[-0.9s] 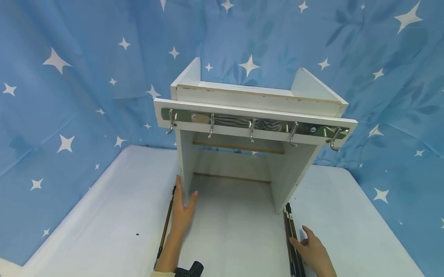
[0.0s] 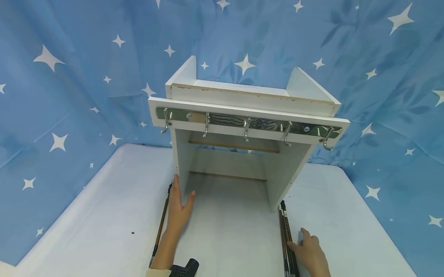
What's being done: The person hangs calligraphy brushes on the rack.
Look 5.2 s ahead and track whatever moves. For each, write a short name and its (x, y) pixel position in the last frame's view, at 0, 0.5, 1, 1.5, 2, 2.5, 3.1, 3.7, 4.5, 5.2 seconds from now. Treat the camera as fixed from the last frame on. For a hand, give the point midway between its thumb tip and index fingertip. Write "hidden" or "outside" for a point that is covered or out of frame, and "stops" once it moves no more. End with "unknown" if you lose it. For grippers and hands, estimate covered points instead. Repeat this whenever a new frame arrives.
dark calligraphy brush with gold lettering: (289, 237) (288, 237) (287, 239) (301, 224) (313, 212) (317, 209) (315, 209) (310, 209) stops
right hand: (300, 238) (294, 241) (292, 240) (304, 228) (316, 217) (319, 216) (317, 215) (314, 214) (314, 212) (314, 211)

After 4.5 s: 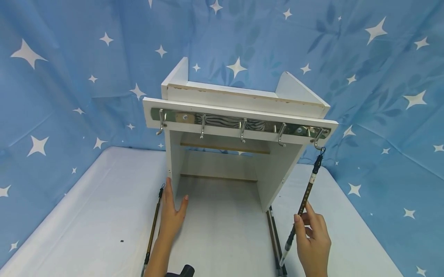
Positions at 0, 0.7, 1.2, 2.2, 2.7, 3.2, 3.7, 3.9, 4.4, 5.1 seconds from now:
dark calligraphy brush with gold lettering: (302, 206) (303, 207) (300, 204) (294, 202) (295, 201) (292, 197) (293, 192) (291, 187) stops
right hand: (306, 210) (306, 208) (302, 206) (296, 207) (294, 209) (286, 212) (285, 214) (285, 213) (282, 214) (281, 217)

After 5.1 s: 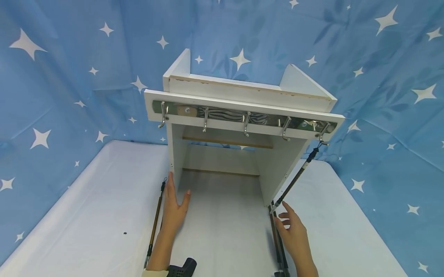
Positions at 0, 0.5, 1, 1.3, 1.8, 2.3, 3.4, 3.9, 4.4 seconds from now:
black calligraphy brush: (280, 240) (280, 240) (280, 240) (280, 240) (276, 235) (280, 231) (287, 222) (293, 220) (297, 218)
right hand: (283, 211) (283, 226) (282, 230) (281, 232) (280, 234) (283, 231) (291, 220) (298, 216) (302, 213)

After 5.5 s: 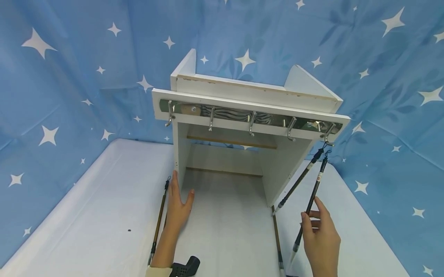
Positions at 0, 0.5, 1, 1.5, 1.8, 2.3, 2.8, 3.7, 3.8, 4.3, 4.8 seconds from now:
black calligraphy brush: (309, 208) (310, 203) (305, 200) (292, 200) (286, 201) (283, 198) stops
right hand: (314, 206) (315, 204) (310, 202) (299, 201) (292, 201) stops

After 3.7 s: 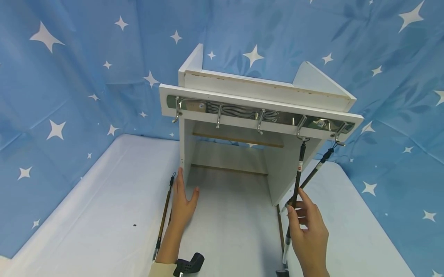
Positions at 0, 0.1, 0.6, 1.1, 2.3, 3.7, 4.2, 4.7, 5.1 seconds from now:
black calligraphy brush: (294, 199) (294, 199) (294, 200) (295, 200) (289, 196) (286, 184) (290, 182) (279, 168) (279, 168)
right hand: (299, 200) (299, 200) (298, 199) (300, 199) (295, 200) (278, 204) (282, 205) (284, 206) (282, 210)

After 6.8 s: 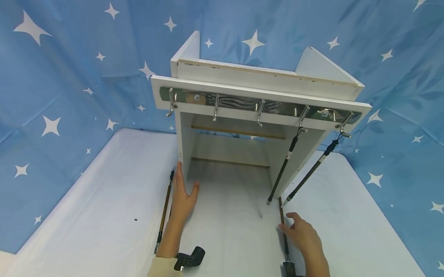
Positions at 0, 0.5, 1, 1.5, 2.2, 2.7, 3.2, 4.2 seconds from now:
brown calligraphy brush: (284, 232) (285, 231) (286, 232) (288, 231) (291, 221) (294, 213) (301, 205) (316, 197)
right hand: (288, 223) (289, 227) (291, 228) (292, 227) (297, 217) (299, 210) (307, 206) (316, 206)

